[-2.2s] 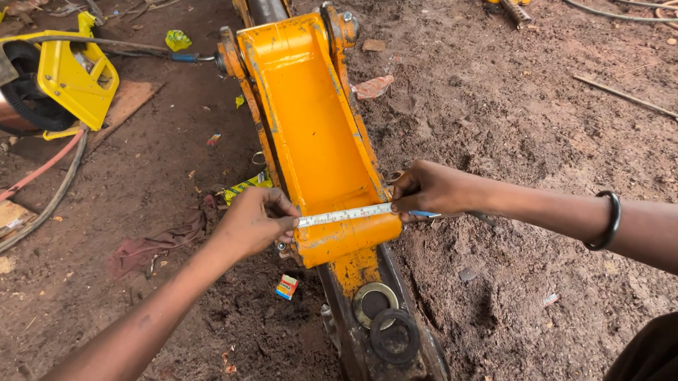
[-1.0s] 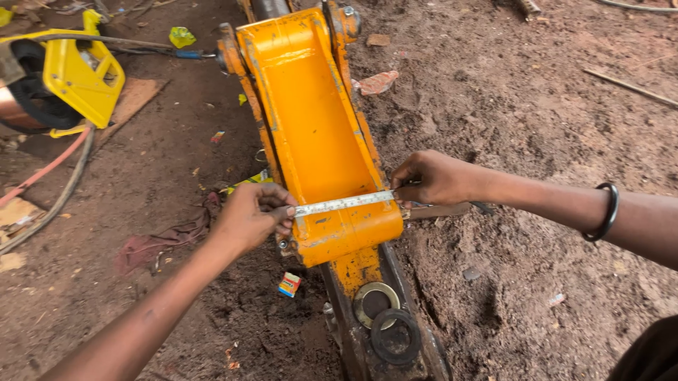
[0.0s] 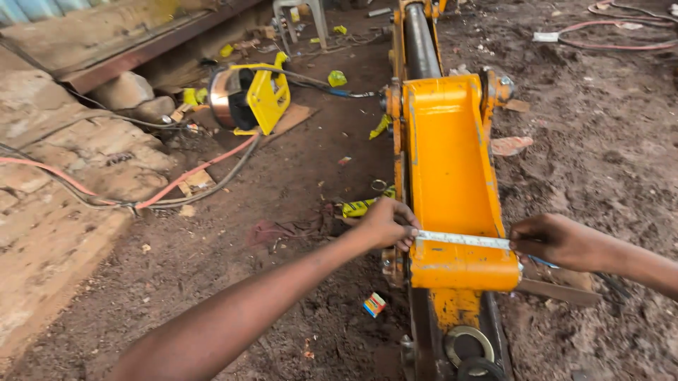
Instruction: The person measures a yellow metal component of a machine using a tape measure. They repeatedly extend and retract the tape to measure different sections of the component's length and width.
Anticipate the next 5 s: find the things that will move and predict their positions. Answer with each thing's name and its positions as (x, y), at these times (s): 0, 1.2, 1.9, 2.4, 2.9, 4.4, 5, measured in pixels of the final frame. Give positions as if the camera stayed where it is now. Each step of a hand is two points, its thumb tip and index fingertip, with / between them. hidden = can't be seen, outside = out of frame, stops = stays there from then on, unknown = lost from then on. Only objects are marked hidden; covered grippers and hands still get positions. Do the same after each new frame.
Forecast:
blue tape measure with white blade: (468, 240) (461, 241) (466, 242) (466, 242) (467, 235) (451, 100) (451, 99)
left hand: (414, 230)/(414, 230) (409, 232)/(411, 232) (412, 235)/(415, 233) (413, 235)/(415, 234) (412, 230)/(414, 230) (413, 99)/(413, 96) (411, 98)/(412, 93)
right hand: (512, 249)/(517, 252) (514, 250)/(512, 252) (517, 250)/(524, 259) (519, 253)/(532, 261) (519, 242)/(521, 251) (488, 97)/(488, 102) (486, 95)/(487, 101)

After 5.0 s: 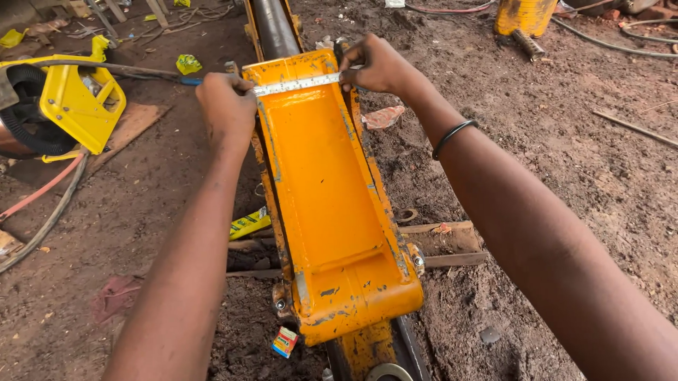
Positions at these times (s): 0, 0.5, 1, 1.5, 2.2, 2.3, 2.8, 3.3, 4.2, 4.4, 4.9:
blue tape measure with white blade: (302, 84) (302, 79) (300, 82) (300, 77) (299, 77) (300, 77) (300, 76) (301, 77) (299, 81) (303, 90) (314, 123)
left hand: (248, 90)/(249, 82) (250, 93)/(249, 83) (246, 92)/(248, 82) (246, 91)/(245, 79) (248, 92)/(248, 82) (247, 92)/(248, 81) (248, 92)/(249, 82) (250, 93)/(249, 83) (247, 97)/(248, 89) (249, 97)/(249, 90) (261, 137)/(258, 134)
right hand: (342, 74)/(346, 81) (346, 70)/(345, 78) (348, 72)/(342, 79) (347, 70)/(340, 67) (345, 70)/(340, 71) (346, 70)/(340, 69) (343, 72)/(339, 69) (345, 70)/(339, 68) (349, 75)/(343, 75) (348, 83)/(345, 86) (359, 112)/(362, 119)

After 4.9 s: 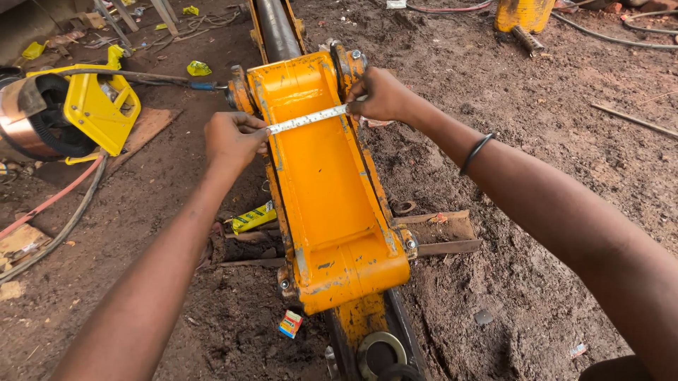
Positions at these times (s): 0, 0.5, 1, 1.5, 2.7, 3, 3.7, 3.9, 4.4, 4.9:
blue tape measure with white blade: (311, 117) (321, 149) (322, 155) (323, 155) (329, 153) (329, 156) stops
left hand: (265, 130)/(262, 128) (271, 160)/(270, 158) (273, 164)/(271, 165) (272, 165)/(271, 166) (277, 161)/(277, 163) (278, 162)/(278, 163) (275, 166)/(273, 165) stops
right hand: (352, 107)/(354, 114) (362, 141)/(365, 147) (365, 146)/(369, 153) (364, 147)/(366, 155) (366, 147)/(369, 152) (368, 148)/(368, 152) (366, 151)/(367, 157) stops

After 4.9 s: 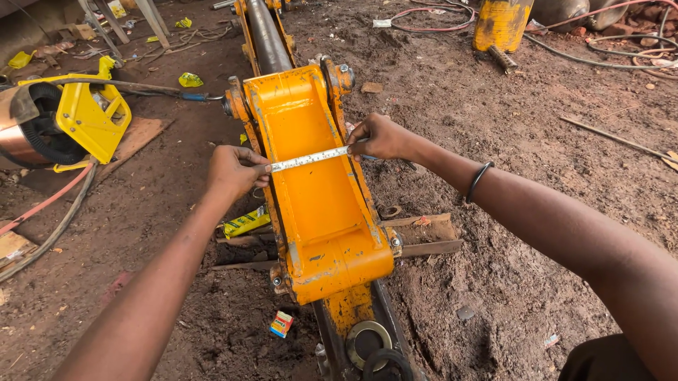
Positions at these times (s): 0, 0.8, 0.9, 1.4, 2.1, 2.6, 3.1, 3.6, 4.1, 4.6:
blue tape measure with white blade: (315, 158) (314, 158) (314, 157) (322, 215) (337, 237) stops
left hand: (267, 165)/(266, 166) (267, 165)/(266, 166) (267, 165)/(266, 166) (265, 232)/(269, 232) (282, 253)/(284, 252) (286, 250)/(286, 251) stops
right hand: (353, 152)/(356, 158) (353, 151)/(355, 157) (353, 151)/(356, 157) (366, 199)/(371, 207) (382, 226)/(388, 235) stops

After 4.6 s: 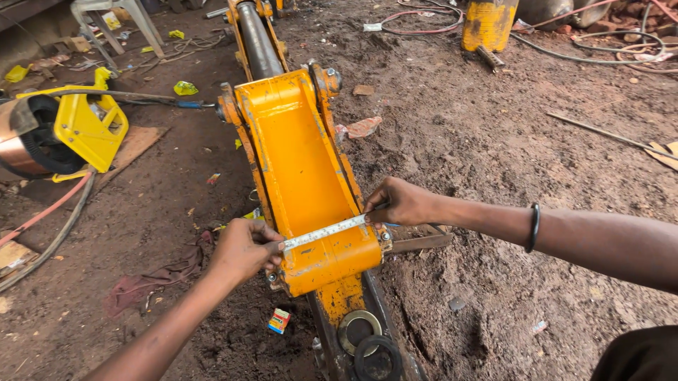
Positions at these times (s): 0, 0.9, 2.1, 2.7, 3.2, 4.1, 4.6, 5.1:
blue tape measure with white blade: (331, 230) (330, 231) (382, 315) (359, 274) (381, 294) outside outside outside
dark metal washer: (377, 360) (377, 360) (377, 360) (383, 372) (285, 358) (177, 352) stops
pale brass washer: (359, 331) (359, 331) (359, 331) (364, 332) (276, 372) (201, 360) stops
left hand: (282, 243)/(279, 244) (281, 243)/(278, 246) (331, 372)/(325, 349) (356, 354)/(354, 355) (282, 359)/(270, 363) outside outside outside
right hand: (371, 219)/(373, 226) (375, 220)/(379, 226) (434, 302)/(429, 307) (413, 266)/(407, 271) (430, 282)/(423, 287) (431, 371)/(437, 378) (426, 377)/(433, 379) (430, 370)/(435, 371)

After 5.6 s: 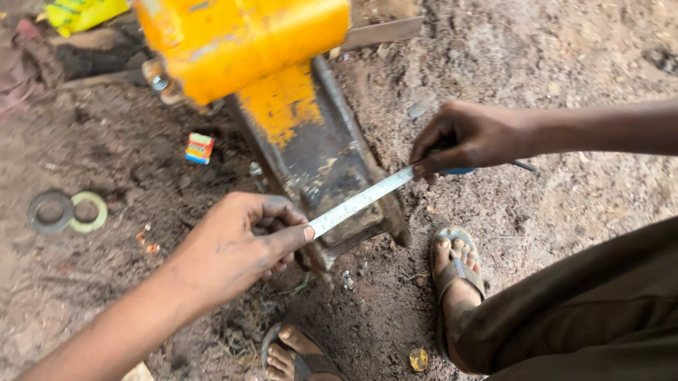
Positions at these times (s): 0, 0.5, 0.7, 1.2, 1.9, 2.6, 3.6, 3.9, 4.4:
blue tape measure with white blade: (367, 197) (377, 156) (377, 124) (325, 71) (316, 32) (380, 47) (383, 99) (393, 122) (376, 133)
yellow metal machine link: (238, 30) (238, 30) (238, 30) (238, 30) outside outside outside stops
left hand: (306, 235)/(306, 242) (305, 203)/(304, 192) (188, 77)/(144, 70) outside (126, 11)/(149, 72) (113, 78)/(112, 121) outside outside outside
right hand: (424, 172)/(420, 181) (428, 127)/(431, 140) (430, 99)/(430, 111) (395, 40)/(387, 57) (388, 5)/(376, 17) (402, 53)/(396, 67) (373, 101)/(385, 112) (364, 104)/(379, 115) (361, 109)/(370, 129)

